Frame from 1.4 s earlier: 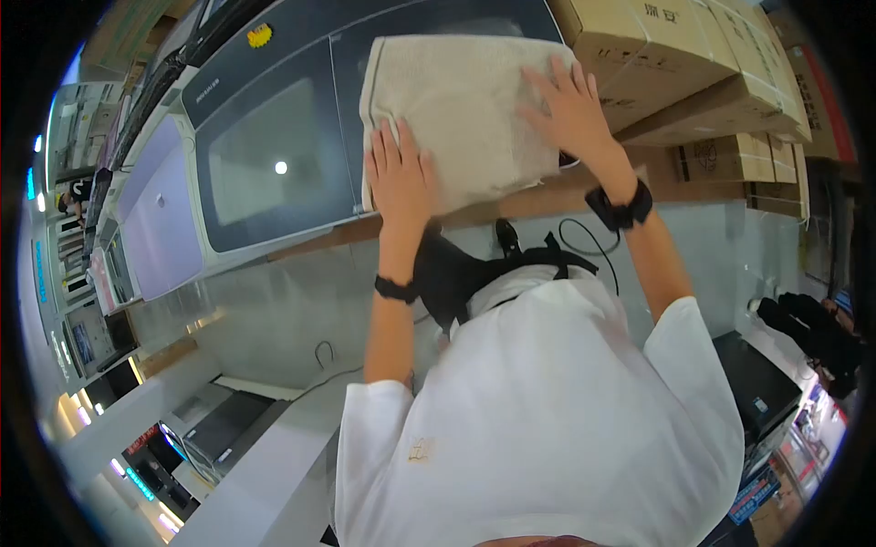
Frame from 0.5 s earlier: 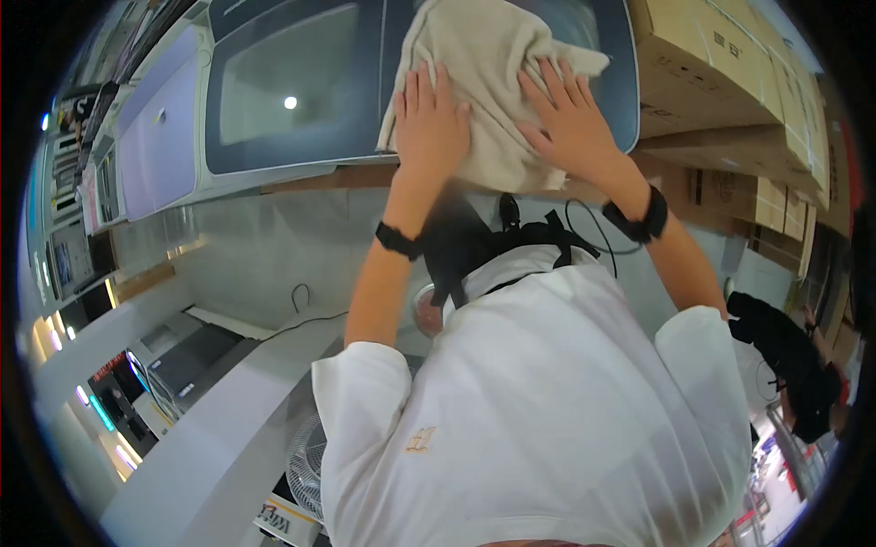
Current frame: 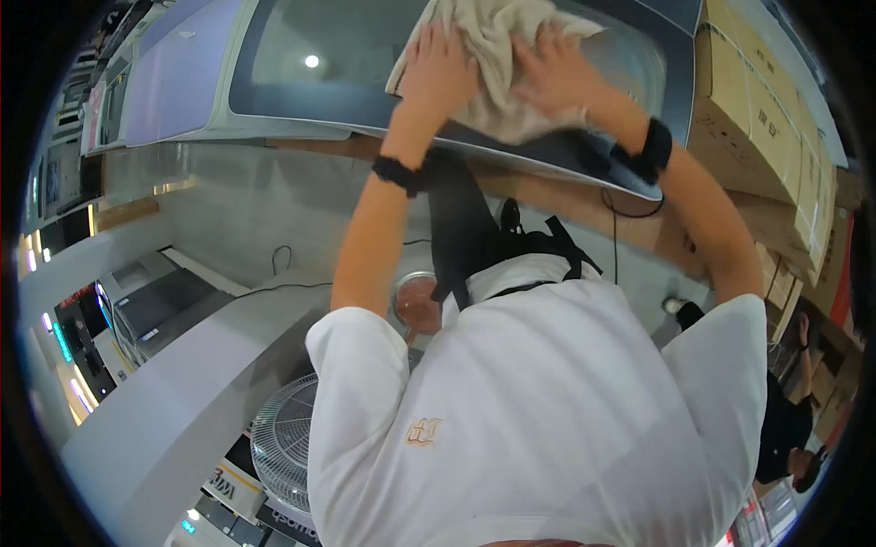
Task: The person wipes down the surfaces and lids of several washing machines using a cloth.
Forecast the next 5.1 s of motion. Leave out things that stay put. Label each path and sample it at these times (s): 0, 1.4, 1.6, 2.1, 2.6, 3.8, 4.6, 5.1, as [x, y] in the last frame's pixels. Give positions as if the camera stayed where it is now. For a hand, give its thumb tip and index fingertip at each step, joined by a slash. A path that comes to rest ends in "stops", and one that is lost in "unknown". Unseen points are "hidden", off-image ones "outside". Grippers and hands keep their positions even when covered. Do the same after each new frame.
beige cloth: [495, 57] [404, 44] [407, 41] [367, 3] outside [185, 43] [187, 68] [184, 73]
left hand: [472, 61]/[454, 25] [382, 89]/[375, 53] [368, 70]/[366, 38] [358, 30]/[351, 10] outside [169, 73]/[167, 50] [176, 91]/[170, 81] [177, 95]/[172, 84]
right hand: [522, 87]/[515, 39] [419, 75]/[413, 55] [465, 71]/[445, 44] [381, 19]/[375, 4] [347, 8]/outside [206, 52]/[207, 44] [193, 75]/[197, 63] [183, 85]/[183, 81]

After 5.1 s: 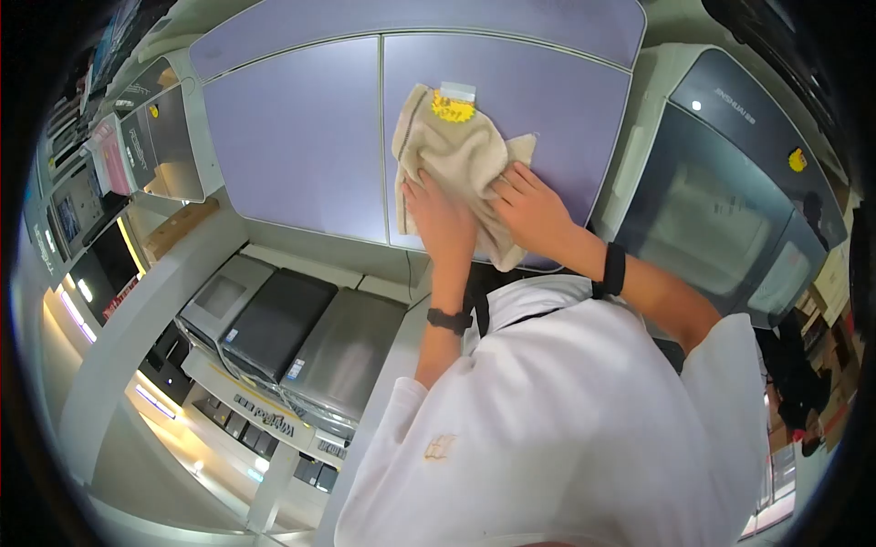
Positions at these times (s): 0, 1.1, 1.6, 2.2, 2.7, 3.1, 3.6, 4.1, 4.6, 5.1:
beige cloth: [460, 164] [375, 101] [398, 145] [396, 167] [375, 214] [349, 211] [348, 206] [342, 213] [323, 212] [294, 203]
left hand: [452, 200]/[420, 173] [368, 127]/[341, 98] [395, 185]/[365, 155] [400, 205]/[385, 174] [373, 230]/[359, 211] [329, 213]/[310, 194] [329, 199]/[304, 183] [328, 212]/[306, 196] [319, 203]/[296, 192] [285, 200]/[266, 189]
right hand: [506, 213]/[493, 198] [401, 153]/[394, 130] [420, 213]/[417, 194] [411, 226]/[406, 206] [392, 247]/[389, 234] [382, 232]/[377, 219] [366, 213]/[360, 194] [371, 232]/[367, 215] [338, 234]/[330, 222] [308, 221]/[300, 205]

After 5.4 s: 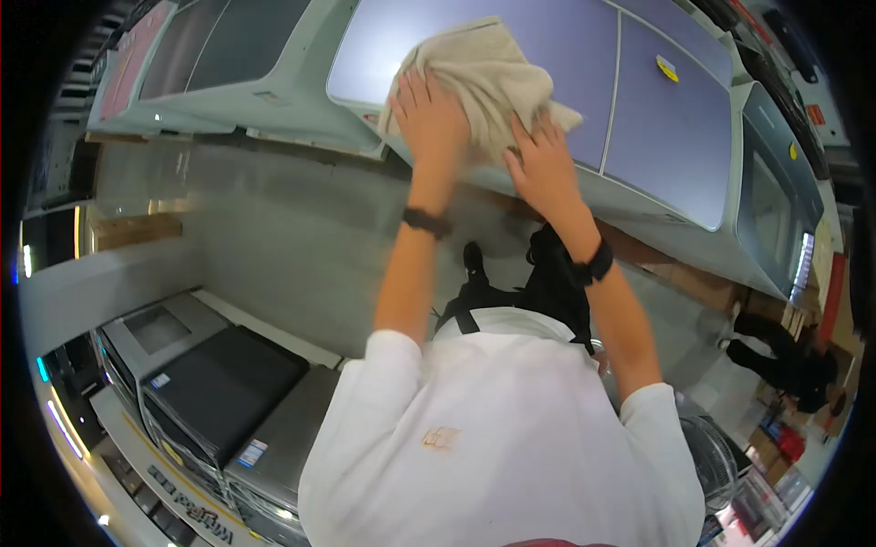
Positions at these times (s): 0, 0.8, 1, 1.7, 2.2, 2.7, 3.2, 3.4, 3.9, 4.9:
beige cloth: [485, 88] [532, 105] [526, 98] [471, 72] [403, 57] outside [534, 58] [603, 114] [700, 175] [633, 156]
left hand: [453, 94]/[428, 66] [486, 79]/[468, 45] [484, 87]/[467, 53] [421, 72]/[399, 46] [369, 60]/[358, 32] outside [505, 60]/[524, 46] [570, 103]/[592, 91] [683, 161]/[696, 151] [768, 158]/[771, 161]
right hand: [510, 149]/[514, 112] [568, 135]/[585, 110] [546, 130]/[560, 101] [510, 95]/[501, 62] [430, 72]/[413, 52] outside [561, 109]/[565, 78] [632, 178]/[635, 159] [725, 214]/[725, 208] [668, 192]/[673, 174]

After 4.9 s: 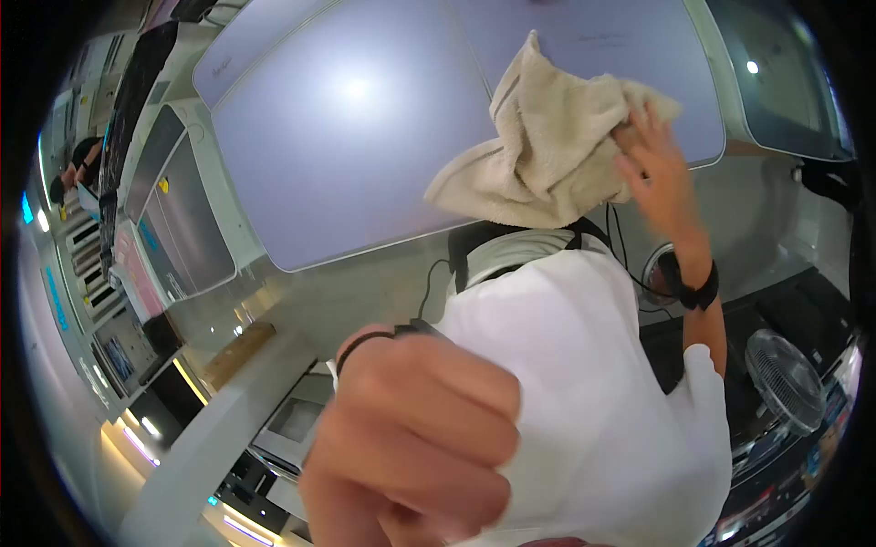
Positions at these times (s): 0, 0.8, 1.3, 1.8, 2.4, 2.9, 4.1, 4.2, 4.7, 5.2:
beige cloth: [550, 142] [545, 136] [565, 121] [544, 89] [538, 95] [530, 109] [381, 258] [370, 285] [353, 395] [381, 468]
left hand: [458, 486]/[443, 502] [478, 509]/[476, 527] [547, 218]/[539, 164] [525, 97]/[490, 56] [504, 71]/[468, 30] [474, 83]/[444, 57] [405, 291]/[380, 269] [389, 312]/[368, 293] [369, 408]/[360, 400] [390, 476]/[385, 470]
right hand: [619, 160]/[616, 129] [602, 120]/[605, 82] [603, 108]/[629, 78] [572, 76]/[580, 43] [560, 35]/[562, 5] [538, 35]/[528, 9] [410, 261]/[389, 259] [397, 287]/[379, 284] [366, 387]/[361, 391] [386, 456]/[387, 462]

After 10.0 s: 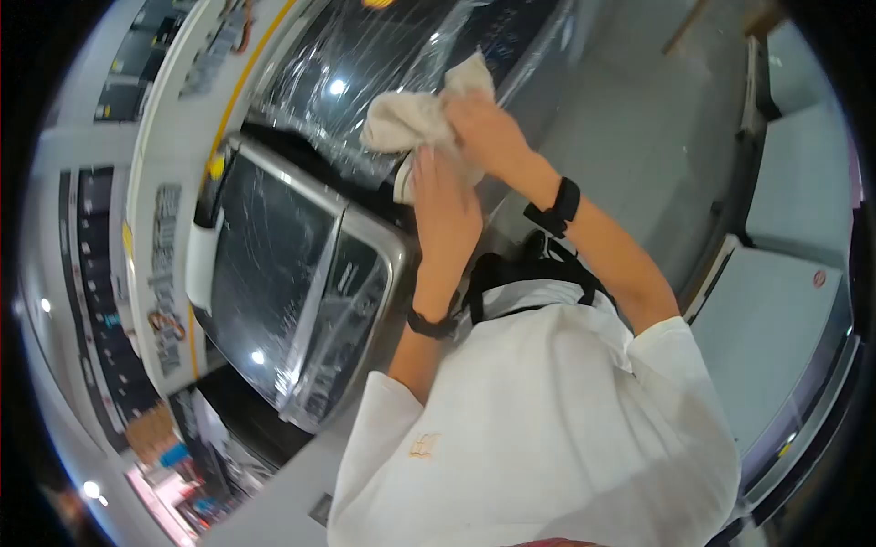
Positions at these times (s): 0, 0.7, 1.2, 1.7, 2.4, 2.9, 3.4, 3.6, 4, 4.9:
beige cloth: [424, 129] [507, 40] [679, 52] [726, 53] hidden hidden hidden hidden hidden hidden
left hand: [467, 188]/[440, 153] [552, 84]/[531, 49] [671, 50]/[677, 36] [714, 36]/[721, 32] unknown
right hand: [453, 130]/[448, 112] [559, 44]/[558, 36] [697, 42]/[695, 39] [759, 69]/[758, 69] unknown

